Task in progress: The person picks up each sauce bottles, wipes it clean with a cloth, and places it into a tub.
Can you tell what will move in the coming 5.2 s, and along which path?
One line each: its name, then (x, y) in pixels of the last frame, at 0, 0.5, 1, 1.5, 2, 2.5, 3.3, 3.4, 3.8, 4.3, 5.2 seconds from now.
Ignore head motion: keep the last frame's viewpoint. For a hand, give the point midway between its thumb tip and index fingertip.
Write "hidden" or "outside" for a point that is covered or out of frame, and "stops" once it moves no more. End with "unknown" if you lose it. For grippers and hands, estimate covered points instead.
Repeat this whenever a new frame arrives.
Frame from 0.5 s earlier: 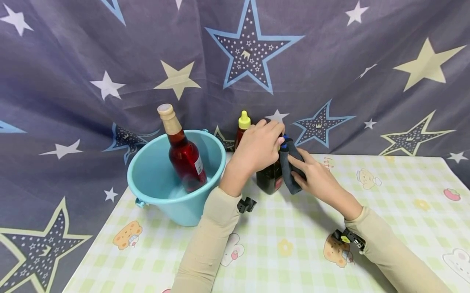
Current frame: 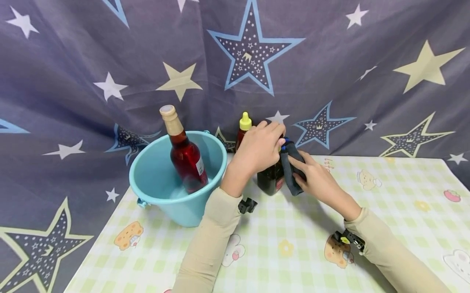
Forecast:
dark sauce bottle with black cap: (269, 176) (270, 176) (270, 175) (271, 175) (274, 176) (274, 178) (277, 174) (278, 174) (273, 159) (242, 138) (189, 158)
dark gray cloth with blue trim: (292, 166) (292, 167) (293, 172) (294, 178) (299, 175) (302, 167) (305, 164) (304, 164) (305, 164) (303, 166) (303, 167)
left hand: (277, 140) (277, 140) (276, 140) (276, 140) (276, 139) (277, 140) (278, 128) (279, 126) (274, 112) (237, 71) (182, 107)
right hand: (284, 165) (285, 165) (284, 168) (284, 175) (288, 173) (292, 162) (295, 160) (295, 160) (296, 160) (293, 162) (293, 164)

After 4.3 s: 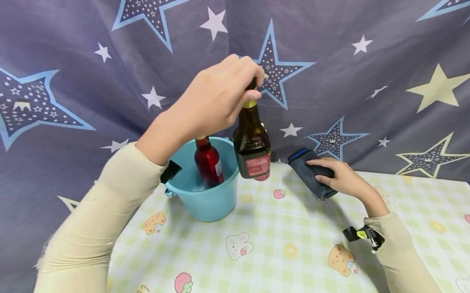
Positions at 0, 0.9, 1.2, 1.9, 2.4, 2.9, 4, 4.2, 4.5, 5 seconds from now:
dark sauce bottle with black cap: (252, 140) (215, 154) (214, 159) (205, 174) (195, 173) (195, 175) (195, 159) stops
left hand: (252, 90) (209, 116) (204, 128) (197, 152) (184, 151) (187, 155) (195, 150) (210, 137) (241, 111) (265, 112)

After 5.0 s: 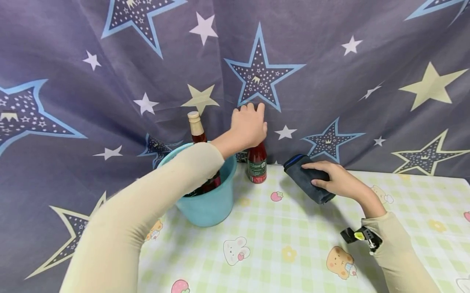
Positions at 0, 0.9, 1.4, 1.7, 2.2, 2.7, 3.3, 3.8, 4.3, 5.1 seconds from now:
red sauce bottle with yellow cap: (257, 160) (256, 160) (257, 159) (259, 161) (273, 157) (277, 151) (277, 160) (273, 178) stops
left hand: (257, 114) (258, 130) (259, 136) (262, 139) (273, 133) (276, 119) (275, 128) (274, 147) (272, 149) (280, 150)

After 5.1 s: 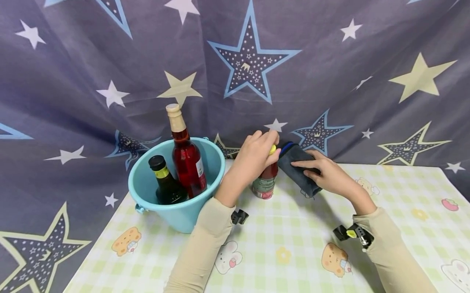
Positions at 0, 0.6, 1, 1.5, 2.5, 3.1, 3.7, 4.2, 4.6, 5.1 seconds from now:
dark gray cloth with blue trim: (300, 168) (302, 169) (310, 144) (296, 161) (295, 165) (295, 168) (295, 172) (293, 179) (292, 182) (293, 186)
right hand: (292, 167) (293, 166) (306, 140) (286, 153) (281, 163) (280, 165) (279, 168) (278, 173) (277, 178) (277, 185)

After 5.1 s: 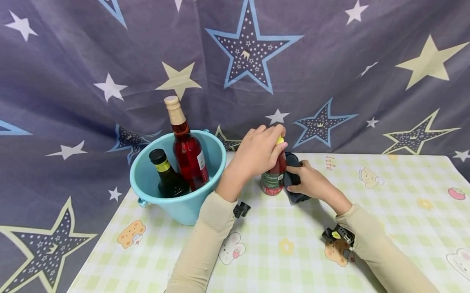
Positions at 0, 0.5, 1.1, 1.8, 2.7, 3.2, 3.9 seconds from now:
dark gray cloth with blue trim: (295, 178) (296, 178) (313, 140) (295, 155) (295, 159) (295, 162) (296, 168)
right hand: (280, 177) (280, 175) (303, 134) (281, 147) (279, 155) (279, 157) (278, 163)

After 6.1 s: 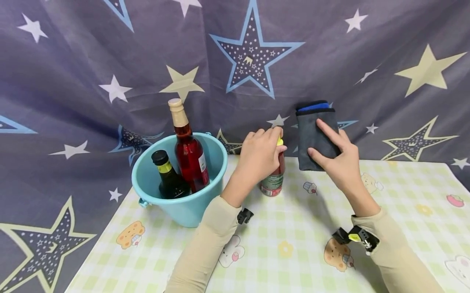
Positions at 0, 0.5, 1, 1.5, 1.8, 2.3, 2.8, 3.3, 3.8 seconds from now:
dark gray cloth with blue trim: (316, 137) (297, 151) (291, 156) (292, 155) (292, 154) (293, 156) (292, 160) (292, 164) (293, 164)
right hand: (305, 136) (287, 146) (280, 152) (280, 155) (280, 155) (280, 157) (279, 160) stops

